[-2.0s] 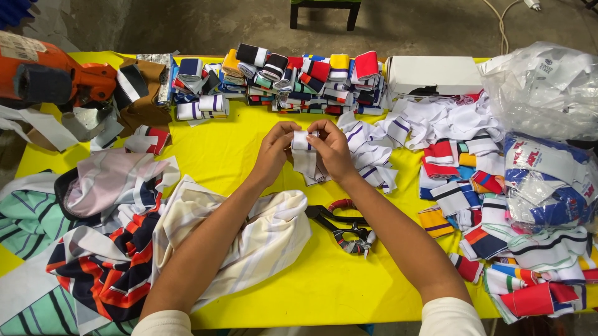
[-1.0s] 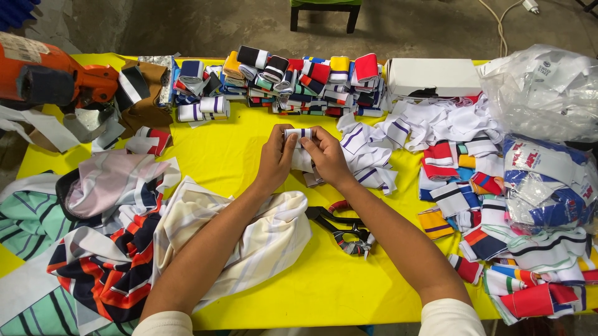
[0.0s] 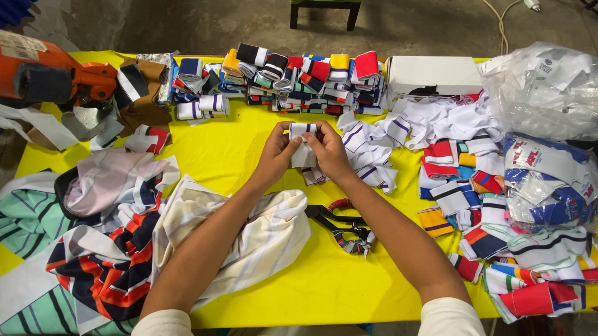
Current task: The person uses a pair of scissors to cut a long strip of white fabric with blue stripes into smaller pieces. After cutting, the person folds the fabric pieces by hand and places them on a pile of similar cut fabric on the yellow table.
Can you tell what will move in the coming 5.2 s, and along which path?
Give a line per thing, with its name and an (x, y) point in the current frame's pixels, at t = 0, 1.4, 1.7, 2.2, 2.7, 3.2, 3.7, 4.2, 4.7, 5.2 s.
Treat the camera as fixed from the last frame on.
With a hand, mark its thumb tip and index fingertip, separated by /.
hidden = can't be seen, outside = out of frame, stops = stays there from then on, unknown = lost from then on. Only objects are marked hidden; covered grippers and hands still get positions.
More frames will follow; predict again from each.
right hand: (308, 136)/(306, 133) (303, 139)/(306, 127) (299, 141)/(300, 137) (298, 138)/(297, 146) (296, 148)/(296, 150) (303, 137)/(300, 134) (307, 137)/(306, 129) (315, 130)/(307, 127) (303, 138)/(304, 128) (305, 137)/(305, 133)

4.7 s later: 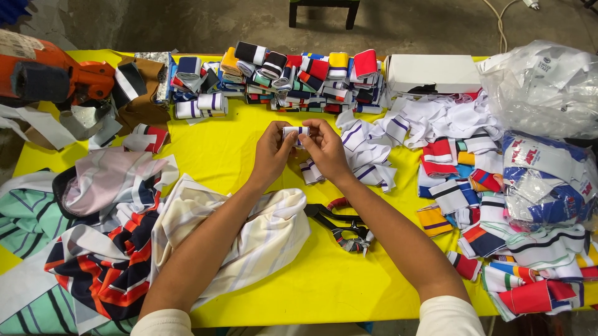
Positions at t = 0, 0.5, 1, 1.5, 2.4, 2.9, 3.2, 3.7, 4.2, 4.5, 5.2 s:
white fabric strip with blue stripes: (296, 133) (296, 133) (296, 135) (299, 134) (294, 136) (296, 139) (297, 139) (291, 137) (298, 124) (249, 103) (198, 102)
left hand: (294, 135)/(294, 128) (294, 134)/(294, 128) (291, 133)/(293, 129) (295, 136)/(297, 129) (290, 132)/(289, 128) (295, 135)/(298, 132) (292, 132)/(294, 131) (286, 130)/(286, 128) (275, 127)/(285, 132) (296, 150)/(294, 153) (295, 156)/(289, 157)
right hand: (302, 137)/(302, 126) (304, 136)/(304, 131) (301, 137)/(299, 134) (301, 138)/(298, 130) (299, 139)/(297, 137) (304, 134)/(300, 133) (300, 135)/(299, 134) (296, 141)/(296, 138) (308, 130)/(308, 128) (258, 104)/(259, 99) (211, 106)/(222, 99)

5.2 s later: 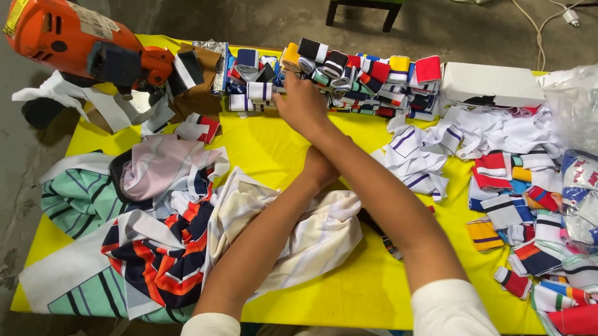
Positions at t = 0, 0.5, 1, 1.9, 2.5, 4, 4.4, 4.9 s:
white fabric strip with blue stripes: (428, 146) (413, 145) (418, 143) (397, 113) (450, 99) (419, 106) (432, 110) (443, 133)
left hand: (341, 154)/(335, 154) (356, 149)/(348, 149) (359, 149)/(356, 138) (333, 131)/(342, 123) (306, 109)/(303, 91) (323, 120)/(321, 120) (327, 128)/(322, 119) (329, 157)/(318, 147)
right hand: (275, 97)/(285, 90) (393, 157)/(391, 151) (389, 146)/(385, 141) (463, 88)/(463, 103) outside (564, 74)/(557, 84) outside/(592, 87) outside

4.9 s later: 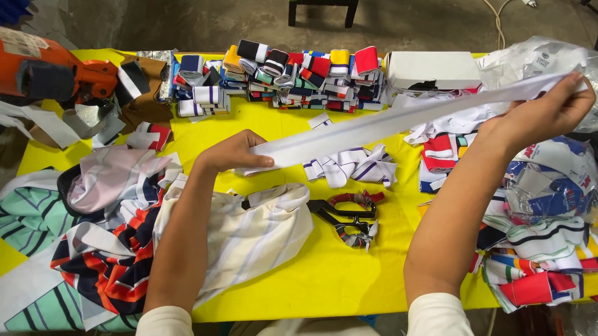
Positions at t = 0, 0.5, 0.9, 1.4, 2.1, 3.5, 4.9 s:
white fabric strip with blue stripes: (383, 124) (305, 140) (297, 155) (296, 154) (296, 149) (296, 155) (296, 156)
left hand: (273, 159)/(268, 150) (294, 145)/(286, 111) (295, 140)/(298, 131) (289, 135)/(291, 123) (288, 135)/(293, 124) (290, 134)/(289, 131) (288, 134)/(291, 130)
right hand: (577, 78)/(563, 82) (337, 105)/(336, 104) (295, 123)/(299, 110) (293, 134)/(293, 133) (295, 133)/(291, 126) (294, 136)/(294, 137) (295, 136)/(293, 136)

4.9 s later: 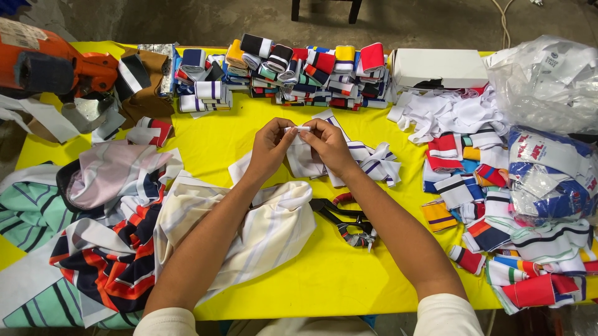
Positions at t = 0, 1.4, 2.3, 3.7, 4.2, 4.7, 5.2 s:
white fabric strip with blue stripes: (302, 152) (300, 147) (306, 149) (298, 143) (300, 141) stops
right hand: (301, 132)/(299, 132) (305, 131)/(303, 131) (316, 128)/(309, 127) (303, 132)/(301, 131) stops

